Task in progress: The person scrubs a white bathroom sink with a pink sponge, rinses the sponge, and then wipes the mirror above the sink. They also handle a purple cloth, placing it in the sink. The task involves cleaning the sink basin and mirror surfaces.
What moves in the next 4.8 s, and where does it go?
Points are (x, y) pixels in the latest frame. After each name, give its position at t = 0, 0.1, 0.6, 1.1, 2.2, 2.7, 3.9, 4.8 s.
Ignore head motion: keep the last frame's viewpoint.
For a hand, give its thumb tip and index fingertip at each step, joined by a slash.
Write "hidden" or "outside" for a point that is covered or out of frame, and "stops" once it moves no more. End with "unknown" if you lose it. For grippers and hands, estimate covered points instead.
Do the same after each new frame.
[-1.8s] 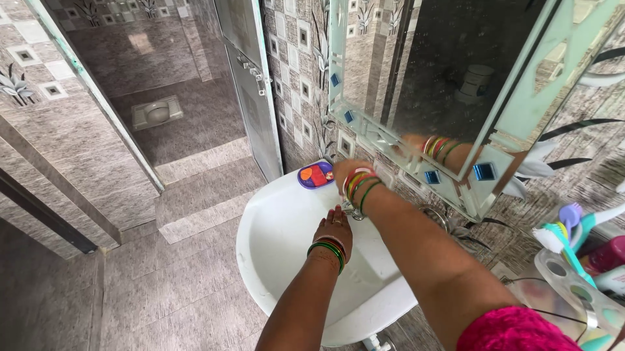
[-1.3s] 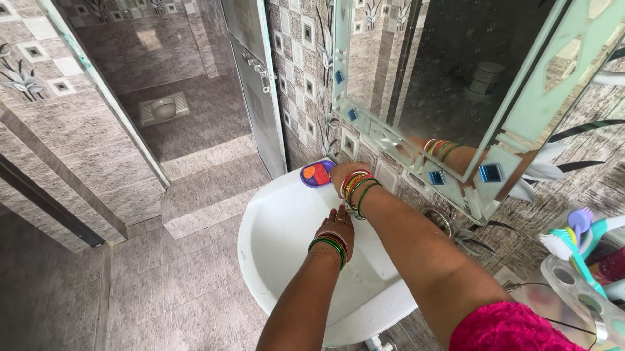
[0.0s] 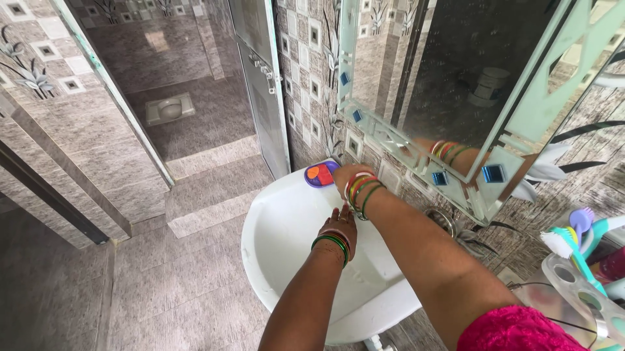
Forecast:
pink scrub sponge with yellow underside: hidden hidden (347, 194) (350, 190) hidden hidden (338, 205) (342, 205)
left hand: (341, 246)/(348, 212) (341, 245)/(348, 210) (339, 242)/(347, 210) (340, 243)/(349, 210) (340, 229)/(340, 208) (359, 176)/(351, 192) (337, 224)/(337, 208) (351, 227)/(346, 208)
right hand: (351, 196)/(351, 186) (350, 195)/(350, 183) (347, 187)/(348, 178) (351, 185)/(353, 175) (348, 183)/(349, 179) (354, 216)/(355, 205) (378, 225)/(375, 220) (376, 231)/(380, 230)

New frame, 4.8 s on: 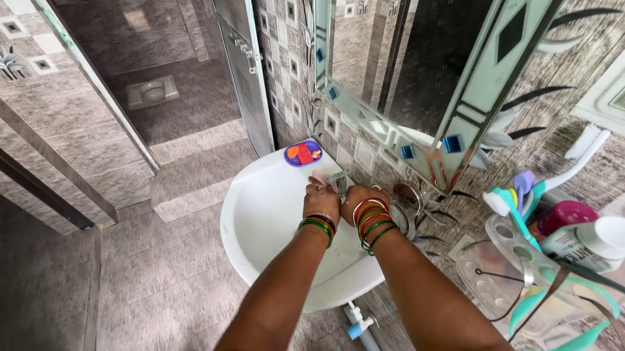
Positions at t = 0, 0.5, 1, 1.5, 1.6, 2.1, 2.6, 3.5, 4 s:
pink scrub sponge with yellow underside: (318, 179) (317, 179) (318, 178) (318, 179) (319, 181) (327, 198) (335, 216) (327, 216) (334, 226)
left hand: (327, 200)/(323, 182) (327, 199)/(324, 182) (327, 199)/(325, 181) (323, 199)/(326, 186) (320, 203)/(325, 185) (326, 228)/(320, 206) (324, 243)/(338, 214) (329, 238)/(326, 213) (332, 247)/(333, 224)
right hand: (350, 203)/(354, 202) (349, 203)/(353, 203) (348, 202)/(352, 203) (350, 202)/(354, 202) (351, 201)/(354, 202) (315, 203)/(320, 197) (351, 244)/(359, 216) (347, 259)/(357, 215) (358, 241)/(356, 222)

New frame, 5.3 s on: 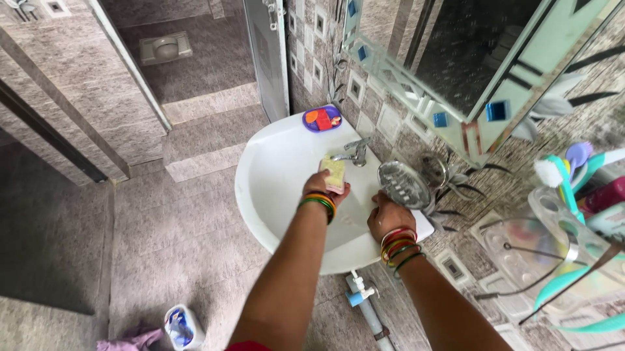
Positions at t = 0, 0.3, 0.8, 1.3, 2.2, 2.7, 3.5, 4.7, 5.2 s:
pink scrub sponge with yellow underside: (333, 175) (344, 173) (346, 175) (335, 172) (375, 137) (375, 150) (345, 178) (371, 144) (364, 145)
left hand: (327, 171)/(333, 171) (339, 174)/(345, 173) (343, 174)/(346, 176) (334, 172)/(331, 173) (362, 155)/(373, 142) (358, 168)/(369, 154) (336, 196)/(345, 182) (341, 217)/(356, 186) (350, 216)/(356, 182)
right hand: (377, 209)/(376, 198) (375, 209)/(375, 196) (368, 208)/(373, 183) (367, 206)/(371, 181) (364, 207)/(369, 178) (363, 214)/(371, 177) (363, 210)/(372, 182) (375, 165)/(386, 152) (372, 164)/(381, 139)

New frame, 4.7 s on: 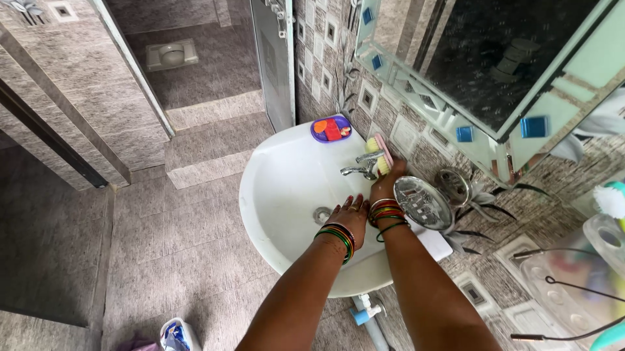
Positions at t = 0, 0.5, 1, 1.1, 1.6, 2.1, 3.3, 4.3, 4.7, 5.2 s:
pink scrub sponge with yellow underside: (380, 154) (373, 154) (380, 184) (383, 183) (387, 205) (407, 218) (438, 241) (422, 222) (379, 229) (415, 249)
left hand: (350, 230)/(365, 198) (359, 229)/(366, 194) (372, 235)/(369, 201) (371, 236)/(370, 202) (385, 263)/(369, 236) (363, 281)/(358, 243) (342, 293)/(328, 261) (340, 300)/(330, 257) (337, 287)/(329, 255) (340, 305)/(330, 260)
right hand: (385, 176)/(396, 162) (381, 175)/(391, 149) (378, 211)/(381, 183) (378, 205)/(386, 178) (392, 221)/(396, 211) (409, 234)/(414, 220) (436, 266)/(435, 242) (416, 238)/(417, 223) (379, 246)/(377, 232) (408, 278)/(416, 259)

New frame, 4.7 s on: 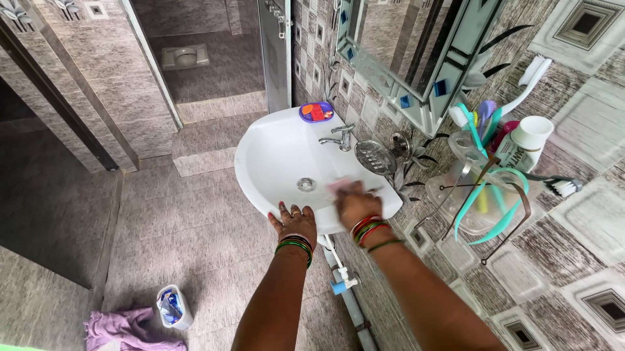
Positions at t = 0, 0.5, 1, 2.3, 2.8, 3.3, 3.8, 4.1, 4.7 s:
pink scrub sponge with yellow underside: (343, 188) (368, 202) (379, 190) (306, 203) (288, 208) hidden hidden hidden (266, 177)
left hand: (305, 232)/(301, 209) (305, 245)/(301, 212) (313, 228)/(297, 208) (312, 240)/(289, 203) (281, 237)/(261, 184) (283, 236)/(264, 184) (289, 228)/(267, 181) (282, 211)/(259, 176) (250, 180)/(240, 162)
right hand: (340, 201)/(341, 193) (361, 224)/(370, 212) (376, 205)/(380, 194) (313, 207)/(313, 207) (286, 207)/(295, 209) (279, 202)/(283, 204) (275, 196)/(276, 195) (305, 209)/(313, 201) (260, 192)/(268, 184)

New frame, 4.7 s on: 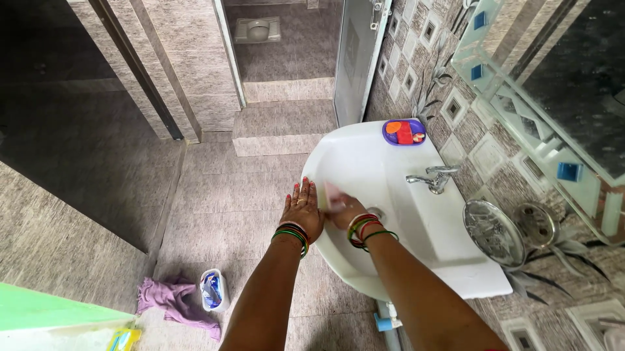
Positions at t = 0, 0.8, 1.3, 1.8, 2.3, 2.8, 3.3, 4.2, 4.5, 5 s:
pink scrub sponge with yellow underside: (333, 197) (377, 177) (377, 168) (375, 177) (376, 197) (365, 234) (370, 251) (477, 262) (438, 258) (453, 277)
left hand: (319, 209)/(310, 182) (314, 189)/(314, 162) (315, 188)/(316, 160) (312, 189)/(316, 161) (316, 189)/(307, 165) (325, 227)/(310, 199) (359, 277)/(344, 247) (362, 312)/(369, 267) (371, 323)/(385, 275) (395, 336)/(410, 285)
right hand: (324, 215)/(333, 203) (357, 193)/(371, 178) (362, 190)/(376, 176) (354, 192)/(368, 177) (352, 215)/(369, 195) (365, 240)/(363, 227) (355, 251)/(367, 249) (463, 281)/(475, 264) (432, 277)/(436, 262) (449, 307)/(458, 284)

